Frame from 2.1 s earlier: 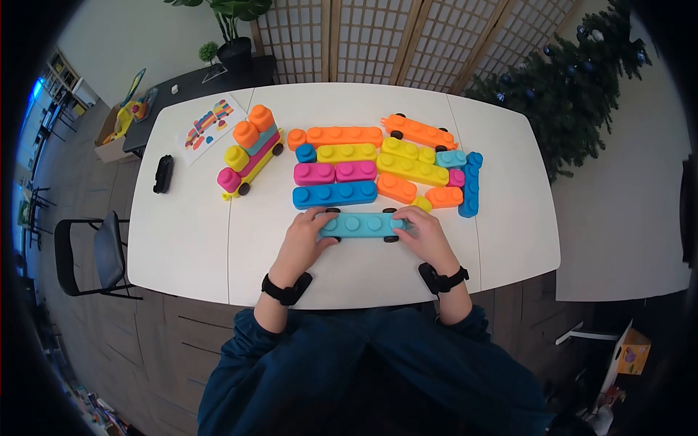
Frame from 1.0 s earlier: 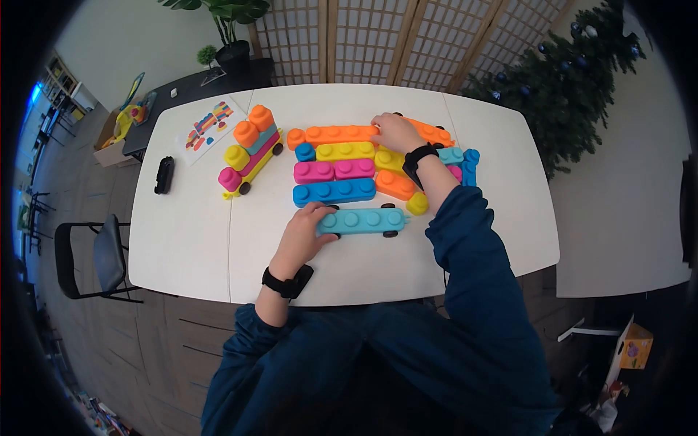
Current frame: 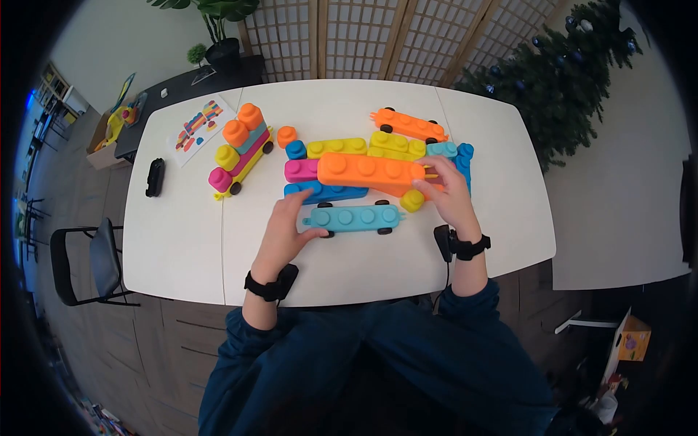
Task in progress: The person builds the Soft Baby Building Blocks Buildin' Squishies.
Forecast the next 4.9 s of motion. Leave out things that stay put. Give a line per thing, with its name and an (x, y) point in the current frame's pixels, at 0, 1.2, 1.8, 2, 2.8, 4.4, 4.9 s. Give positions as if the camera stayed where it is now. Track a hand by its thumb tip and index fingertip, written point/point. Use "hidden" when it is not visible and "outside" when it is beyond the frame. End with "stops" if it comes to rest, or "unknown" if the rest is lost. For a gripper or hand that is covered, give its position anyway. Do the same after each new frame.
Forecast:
long orange four-stud block: (371, 171) (355, 214) (356, 216) (357, 216) (358, 217) hidden (354, 215)
small blue one-stud block: (296, 149) (296, 149) (296, 149) (296, 149) (294, 144) (316, 215) (315, 212)
left hand: (322, 229)/(314, 190) (317, 218)/(314, 200) (316, 217)/(313, 199) (316, 214)/(313, 199) (294, 148)/(285, 136) (322, 228)/(322, 196) (321, 228)/(317, 190)
right hand: (412, 179)/(415, 161) (390, 220)/(393, 199) stops

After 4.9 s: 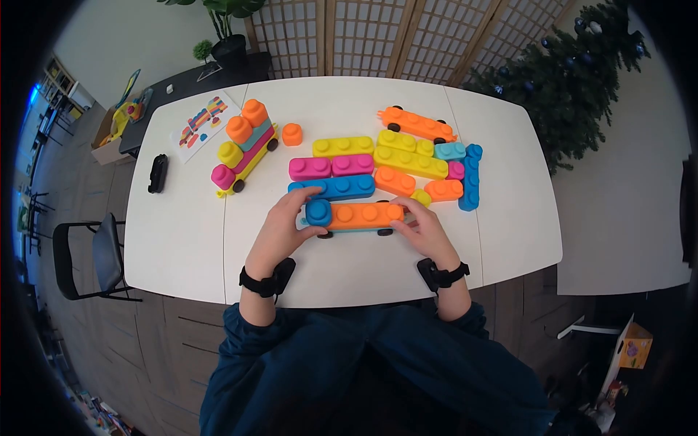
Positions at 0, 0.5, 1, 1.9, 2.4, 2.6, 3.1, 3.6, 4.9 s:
long orange four-stud block: (358, 216) (354, 230) stops
small blue one-stud block: (318, 211) (318, 210) (319, 211) (318, 213) (319, 211) (321, 211) (317, 213) (318, 226) (318, 226)
yellow three-stud block: (344, 146) (344, 146) (344, 146) (345, 137) (376, 207) (373, 209) (368, 212) stops
pink two-stud block: (310, 168) (310, 168) (310, 168) (310, 168) (310, 168) (310, 168) (310, 168) (310, 168) (328, 203)
left hand: (325, 228)/(321, 189) (322, 222)/(317, 192) (322, 222)/(318, 192) (322, 223)/(317, 192) (322, 222)/(319, 192) (323, 222)/(320, 191) (323, 223)/(320, 193) (304, 219)/(306, 179) (315, 208)/(311, 189)
right hand: (391, 221)/(393, 198) (406, 208)/(408, 187) (429, 156)/(434, 147) (368, 144)/(370, 131) (405, 207)/(409, 192) (393, 212)/(394, 195) (381, 217)/(374, 194) (393, 214)/(395, 191) (389, 213)/(390, 192)

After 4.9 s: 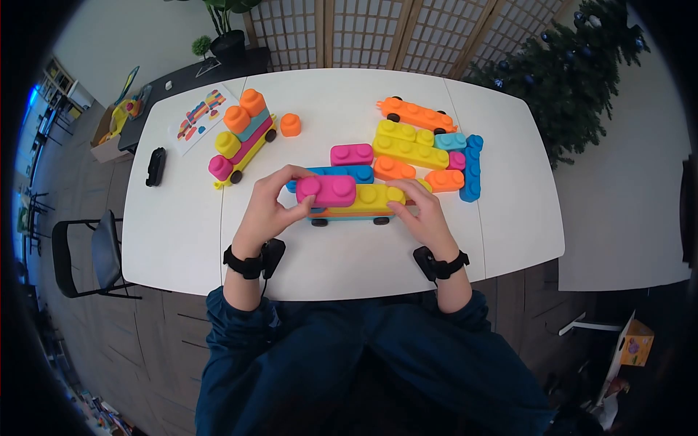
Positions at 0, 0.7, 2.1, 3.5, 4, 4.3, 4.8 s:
yellow three-stud block: (368, 197) (358, 215) stops
pink two-stud block: (352, 154) (352, 154) (386, 188) (381, 195) (373, 207) stops
long blue four-stud block: (330, 172) (330, 172) (330, 172) (329, 172) (317, 145) (349, 175) (348, 184)
left hand: (313, 196)/(308, 177) (321, 200)/(312, 172) (323, 198)/(313, 176) (292, 182)/(294, 156) (280, 165)/(278, 137) (299, 188)/(296, 151) (308, 199)/(299, 165)
right hand: (389, 201)/(390, 180) (394, 196)/(395, 171) (401, 189)/(401, 170) (389, 194)/(391, 173) (390, 194)/(393, 166) (398, 181)/(410, 141) (390, 192)/(395, 162)

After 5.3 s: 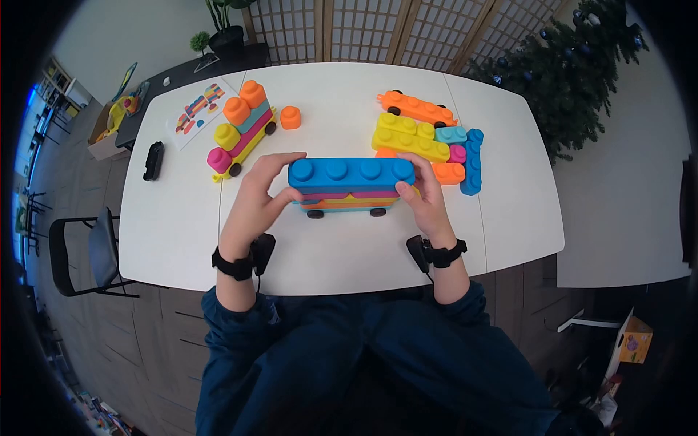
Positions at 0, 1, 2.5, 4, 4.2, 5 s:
light blue wheeled base: (347, 209) (347, 209) (349, 110) (344, 114) stops
long orange four-stud block: (348, 205) (348, 205) (350, 103) (346, 107) stops
small blue one-stud block: (311, 202) (311, 202) (311, 93) stops
yellow three-stud block: (359, 201) (359, 201) (364, 94) (357, 99) stops
pink two-stud block: (325, 196) (325, 196) (325, 85) stops
pink two-stud block: (375, 195) (375, 195) (382, 84) (370, 89) stops
long blue four-stud block: (352, 174) (353, 174) (356, 65) (349, 72) stops
small orange one-stud block: (290, 117) (297, 150) (307, 50) (312, 57) stops
orange wheeled base: (418, 109) (418, 109) (418, 109) (418, 109) (418, 109) (436, 98)
block train car with yellow base: (241, 131) (241, 131) (241, 131) (267, 117) (268, 118) (259, 124)
left hand: (303, 181)/(299, 148) (300, 160)/(304, 124) (307, 98)/(306, 74) (265, 102)/(267, 76) (269, 102)/(270, 76) (310, 174)/(308, 151)
right hand: (394, 181)/(398, 153) (394, 182)/(397, 153) (389, 110)/(391, 90) (378, 113)/(381, 97) (378, 112)/(380, 96) (438, 110)/(435, 92)

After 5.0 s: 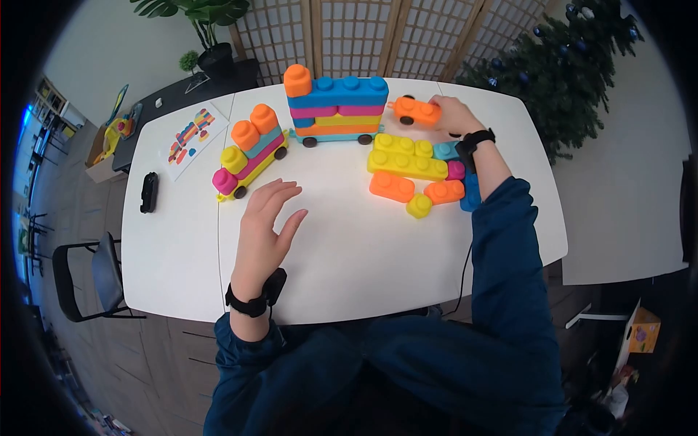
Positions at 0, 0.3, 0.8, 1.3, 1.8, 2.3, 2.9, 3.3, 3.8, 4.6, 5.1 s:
orange wheeled base: (431, 116) (431, 147) (349, 249) (351, 245) (355, 244) (356, 242) (356, 240) (357, 238) (357, 237) (356, 245) (360, 244)
blue three-stud block: (470, 192) (470, 192) (470, 192) (470, 192) (470, 192) (470, 192) (472, 194) (472, 193) (483, 176) (344, 243) (349, 244)
small yellow one-stud block: (419, 205) (419, 205) (419, 205) (419, 205) (419, 205) (419, 205) (419, 205) (419, 205) (419, 205) (419, 205) (424, 229)
left hand: (303, 211)/(299, 188) (303, 227)/(292, 195) (328, 259)/(323, 219) (325, 253)/(326, 221) (326, 250)/(325, 218) unknown
right hand: (433, 125)/(429, 105) (437, 162)/(434, 130) (364, 248)/(349, 222) (387, 237)/(385, 212) (391, 234)/(392, 214) (462, 187)/(470, 182) (469, 194)/(474, 185) (469, 193)/(476, 186) (487, 193)/(494, 187) (375, 233)/(371, 217) (412, 233)/(418, 203)

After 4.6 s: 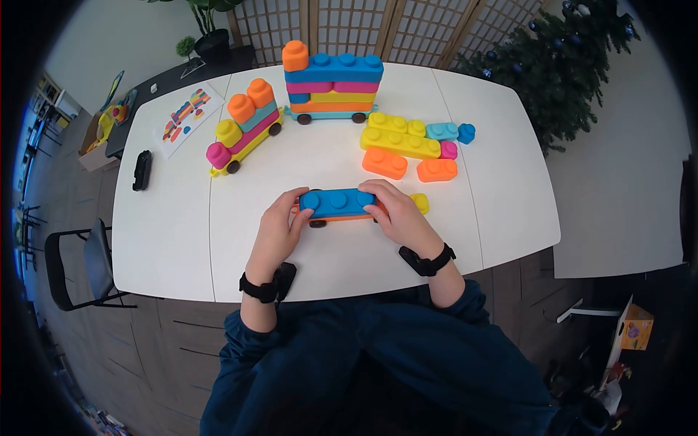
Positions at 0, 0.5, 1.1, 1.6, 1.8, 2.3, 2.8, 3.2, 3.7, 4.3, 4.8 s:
blue three-stud block: (338, 203) (343, 203) (343, 202) (343, 203) (343, 203) (341, 201) (341, 201) (342, 201) (342, 213) (349, 213) (349, 213)
small yellow one-stud block: (420, 203) (417, 203) (394, 198) stops
orange two-stud block: (384, 163) (384, 163) (384, 163) (384, 163) (384, 163) (384, 163) (384, 163) (386, 160) (332, 195) stops
left hand: (309, 206)/(306, 186) (323, 213)/(323, 184) (325, 215)/(324, 189) unknown
right hand: (368, 205)/(364, 188) (405, 208)/(411, 177) (393, 209)/(394, 183) (390, 210)/(390, 182) (388, 210)/(389, 184) (386, 209)/(388, 183) (394, 189)/(398, 169) (395, 164)/(402, 150) (350, 199)/(351, 178) (393, 174)/(400, 147) (447, 172)/(452, 156)

